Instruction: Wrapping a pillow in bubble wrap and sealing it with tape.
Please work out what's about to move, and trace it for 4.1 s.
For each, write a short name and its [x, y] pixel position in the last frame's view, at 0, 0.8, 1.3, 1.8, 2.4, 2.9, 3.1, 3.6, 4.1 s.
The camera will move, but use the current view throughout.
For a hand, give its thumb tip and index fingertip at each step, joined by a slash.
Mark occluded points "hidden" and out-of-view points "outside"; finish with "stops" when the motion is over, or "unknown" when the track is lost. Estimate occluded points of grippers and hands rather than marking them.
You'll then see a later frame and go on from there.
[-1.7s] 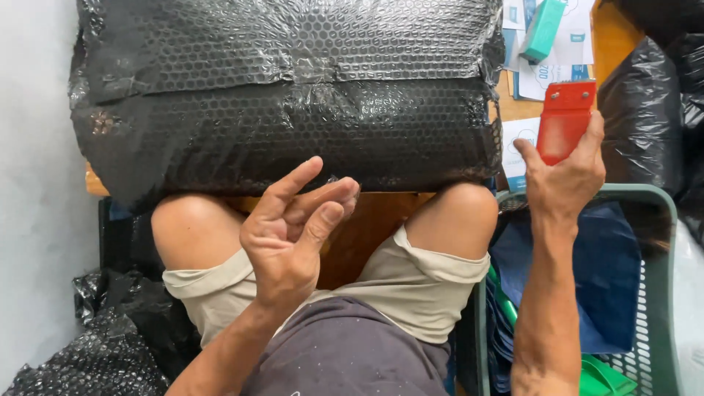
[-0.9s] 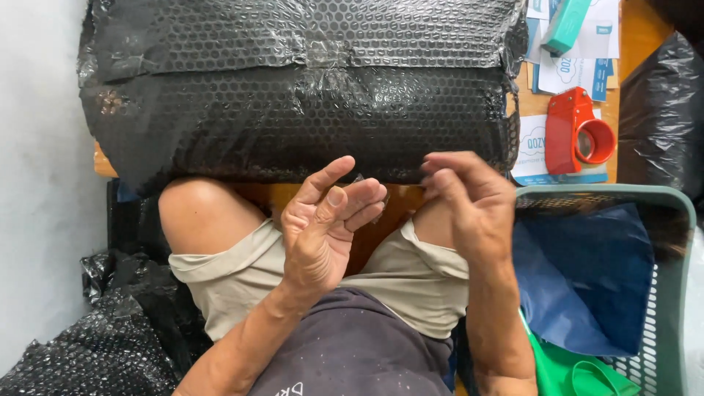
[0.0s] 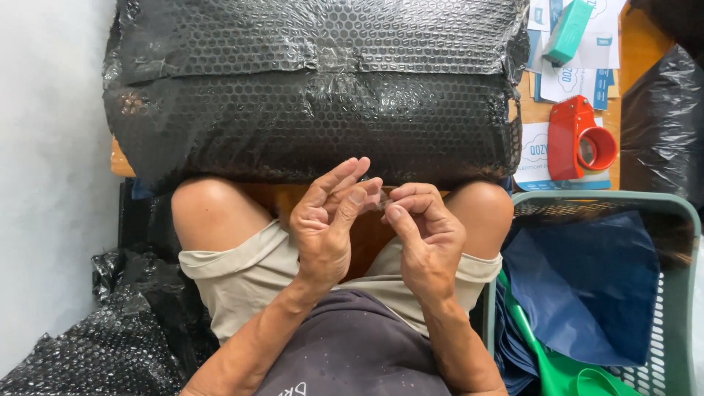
piece of clear tape: [377, 198] [389, 194] [426, 198] [595, 170] [531, 66] [514, 67] [509, 68] [503, 68] [508, 70]
left hand: [359, 193]/[353, 161] [369, 198]/[360, 160] [421, 207]/[408, 174] [469, 133]/[466, 71] [465, 120]/[478, 67] [463, 125]/[477, 52] [460, 124]/[478, 53] [464, 120]/[475, 73] [463, 124]/[470, 77]
right hand: [393, 209]/[391, 211] [392, 199]/[421, 178] [429, 210]/[475, 194] [588, 179]/[640, 171] [519, 71]/[552, 44] [502, 72]/[536, 43] [500, 70]/[535, 42] [495, 72]/[532, 39] [489, 74]/[535, 44]

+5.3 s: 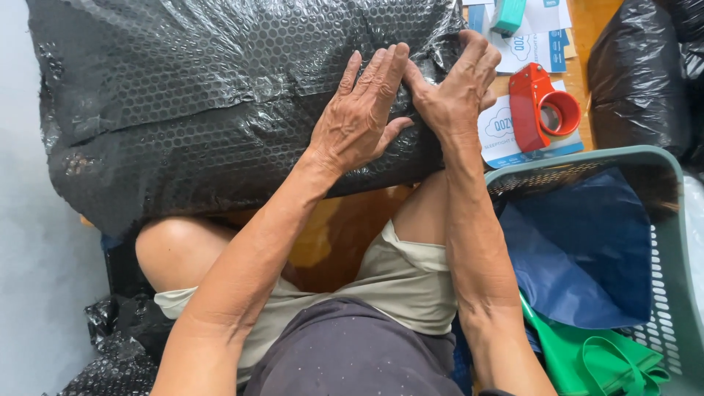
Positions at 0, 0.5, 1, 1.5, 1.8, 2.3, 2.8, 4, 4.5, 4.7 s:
left hand: [402, 122]/[399, 54] [404, 118]/[401, 65] [401, 117]/[405, 66] [399, 112]/[407, 69] [407, 117]/[410, 72] [403, 119]/[406, 77] [400, 122]/[401, 56] [404, 125]/[402, 64] [401, 126]/[402, 65] [400, 121]/[411, 70]
right hand: [399, 61]/[460, 34] [434, 75]/[477, 48] [404, 84]/[421, 45] [390, 106]/[425, 57] [487, 79]/[499, 62] [428, 90]/[428, 72] [403, 76]/[441, 57] [405, 105]/[422, 75] [397, 110]/[410, 85] [400, 112]/[408, 86]

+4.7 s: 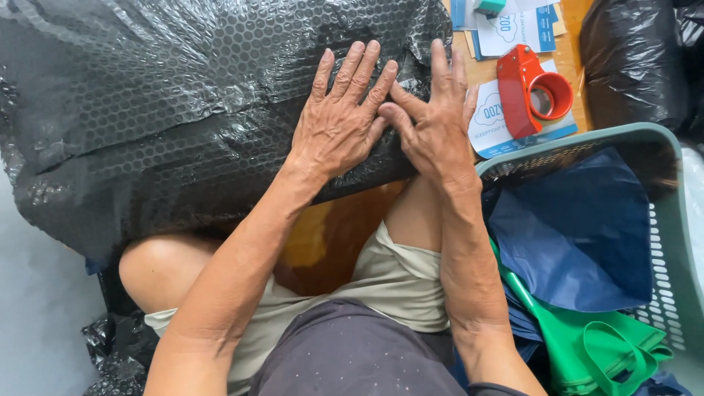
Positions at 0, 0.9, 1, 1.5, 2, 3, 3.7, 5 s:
red tape dispenser: [529, 92] [554, 95] [555, 110] [342, 275] [306, 292] [297, 298] [281, 280] [289, 290]
left hand: [385, 116]/[392, 61] [418, 153]/[407, 107] [417, 173]/[406, 126] [276, 225]/[304, 200] [281, 259]/[276, 225] [237, 238]/[217, 209] [302, 272]/[302, 247] [257, 253]/[219, 222]
right hand: [384, 106]/[391, 78] [580, 89]/[574, 83] [590, 104]/[580, 94] [352, 300]/[364, 228] [309, 333]/[320, 258] [307, 317]/[311, 262] [300, 302]/[301, 273] [305, 296]/[306, 249]

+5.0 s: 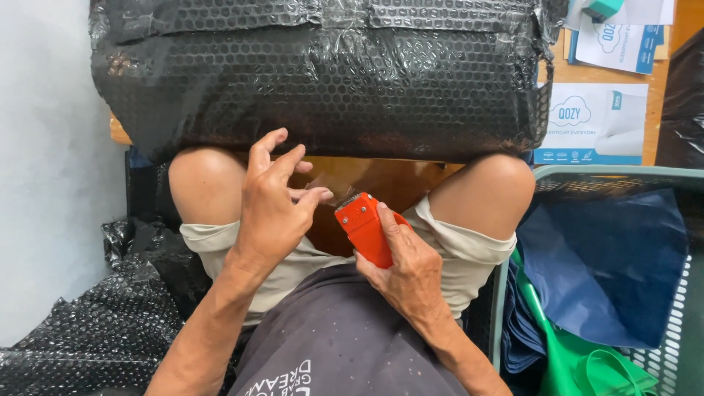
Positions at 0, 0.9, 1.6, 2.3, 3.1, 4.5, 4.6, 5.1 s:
red tape dispenser: [366, 229] [371, 225] [536, 203] [623, 108] [578, 139] stops
pillow in black bubble wrap: [323, 64] [323, 64] [323, 64] [323, 64] [323, 64] [384, 22] [383, 24] [393, 12]
piece of clear tape: [328, 189] hidden [501, 276] [362, 189] [309, 158] outside outside outside
left hand: [329, 190]/[303, 148] [364, 221]/[365, 219] [485, 280]/[510, 264] [334, 182]/[336, 176] [275, 160]/[283, 157] outside outside outside
right hand: [356, 248]/[376, 201] [355, 251]/[375, 204] [482, 213]/[557, 173] [583, 116]/[653, 89] [327, 152]/[324, 148] outside outside outside

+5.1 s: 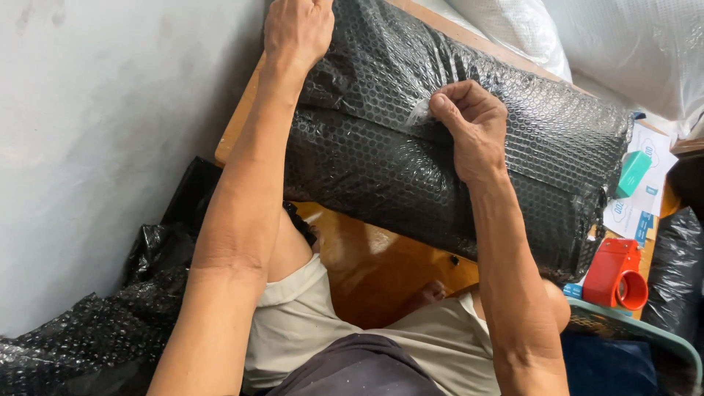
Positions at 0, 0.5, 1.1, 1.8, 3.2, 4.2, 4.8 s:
piece of clear tape: [420, 112] [420, 114] [438, 100] [345, 70] [319, 109] [312, 107] [311, 112]
left hand: outside/[315, 6] [324, 15]/[297, 25] [317, 90]/[321, 66] [302, 103]/[305, 52] [293, 97]/[314, 70] [303, 114]/[313, 81] [304, 112]/[314, 82]
right hand: [433, 103]/[439, 98] [434, 104]/[438, 99] [457, 84]/[456, 85] [362, 46]/[370, 51] [320, 95]/[321, 80] [302, 93]/[337, 32] [332, 86]/[353, 42]

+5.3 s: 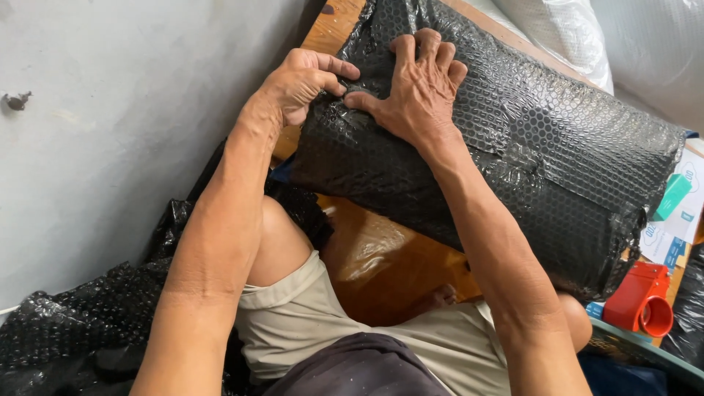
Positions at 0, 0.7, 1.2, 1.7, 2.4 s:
left hand: [337, 90]/[354, 77] [339, 90]/[354, 78] [348, 97]/[351, 81] [323, 62]/[345, 72] [347, 92]/[350, 81]
right hand: [349, 101]/[397, 46] [334, 140]/[371, 58] [318, 213]/[348, 141] [312, 179]/[325, 125] [331, 180]/[355, 112]

